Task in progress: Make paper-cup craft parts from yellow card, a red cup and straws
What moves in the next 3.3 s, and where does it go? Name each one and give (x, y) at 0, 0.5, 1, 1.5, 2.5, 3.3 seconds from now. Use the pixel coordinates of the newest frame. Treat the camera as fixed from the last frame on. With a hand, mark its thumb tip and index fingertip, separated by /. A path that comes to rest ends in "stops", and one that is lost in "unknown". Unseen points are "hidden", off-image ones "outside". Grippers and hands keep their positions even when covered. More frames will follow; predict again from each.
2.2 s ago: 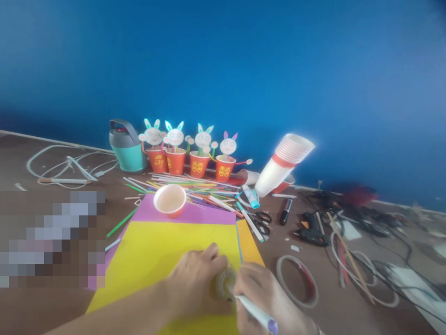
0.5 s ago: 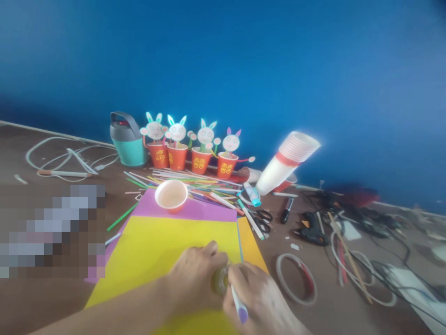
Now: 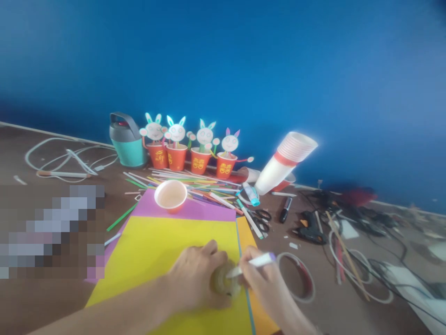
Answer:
small clear tape roll: (225, 279) (222, 246) (202, 222) stops
white marker with purple end: (252, 264) (261, 236) (270, 237) (252, 237) (256, 227) (260, 232)
left hand: (226, 307)/(223, 271) (224, 259)/(221, 245) (186, 245)/(205, 215) (215, 240)/(224, 205) (213, 249)/(218, 252) (203, 258)/(214, 249)
right hand: (242, 261)/(249, 272) (255, 232)/(248, 230) (272, 236)/(254, 225) (247, 222)/(243, 235) (257, 215)/(241, 215) (244, 218)/(245, 231)

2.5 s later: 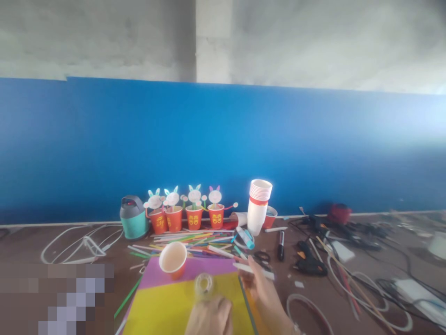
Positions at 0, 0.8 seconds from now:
left hand: (220, 312)/(227, 315) (213, 327)/(223, 314)
right hand: (248, 257)/(238, 262) (238, 263)/(243, 277)

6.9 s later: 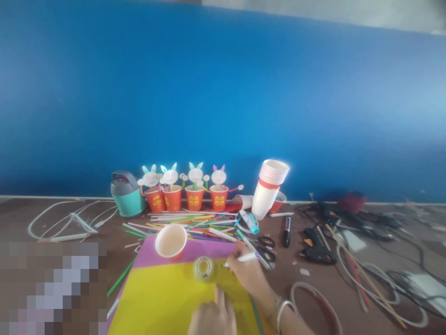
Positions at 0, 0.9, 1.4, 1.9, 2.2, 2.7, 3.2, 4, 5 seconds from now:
white marker with purple end: (242, 259) (250, 258) (248, 259) (249, 258) (250, 259) (251, 258) (250, 258) (256, 253) (250, 260)
right hand: (230, 257)/(234, 260) (235, 256)/(241, 262) (235, 257)/(240, 263) (234, 254)/(239, 261) (235, 255)/(240, 262) (236, 256)/(242, 262) (237, 259)/(241, 263) (239, 243)/(250, 258) (234, 256)/(243, 261)

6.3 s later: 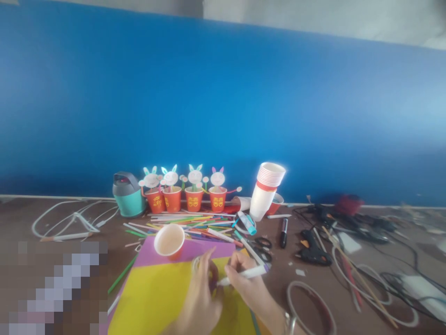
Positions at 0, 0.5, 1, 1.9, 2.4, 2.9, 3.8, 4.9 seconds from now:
white marker with purple end: (245, 274) (241, 288) (223, 294) (245, 309) (248, 317) (249, 306) (249, 313) (250, 315)
white marker with red end: (221, 234) (221, 234) (221, 234) (254, 277) (253, 279) (260, 284) (247, 257) (246, 259)
left hand: (213, 288)/(215, 253) (218, 281)/(218, 253) (218, 279)/(228, 264) (227, 301)/(236, 297) (233, 301)/(236, 306) (225, 315)/(238, 291) (221, 312)/(231, 297) (223, 317)/(232, 300)

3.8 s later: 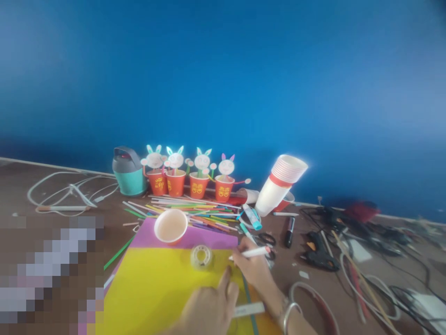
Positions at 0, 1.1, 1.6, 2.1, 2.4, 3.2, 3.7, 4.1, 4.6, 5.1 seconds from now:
white marker with red end: (252, 253) (250, 255) (250, 254) (250, 254) (250, 254) (251, 254) (251, 253) (260, 249) (243, 252) (242, 253)
left hand: (218, 305)/(229, 289) (220, 309)/(230, 293) (221, 309)/(231, 291) (220, 311)/(231, 291) (220, 310)/(231, 290) (220, 310)/(231, 291) (220, 310)/(230, 292) (217, 306)/(227, 285) (225, 309)/(226, 285) (227, 312)/(228, 285)
right hand: (235, 250)/(241, 258) (232, 251)/(240, 258) (232, 251)/(239, 258) (232, 250)/(240, 258) (233, 251)/(240, 258) (233, 250)/(240, 258) (234, 249)/(241, 257) (236, 242)/(244, 254) (226, 249)/(232, 257) (225, 250)/(232, 257)

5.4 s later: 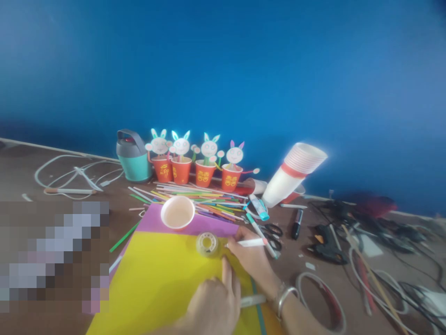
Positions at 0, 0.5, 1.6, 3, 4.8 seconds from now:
white marker with red end: (248, 243) (248, 243) (248, 243) hidden (260, 278)
left hand: (233, 298)/(232, 272) (232, 296)/(231, 273) (231, 297)/(231, 272) (230, 297)/(232, 283) unknown

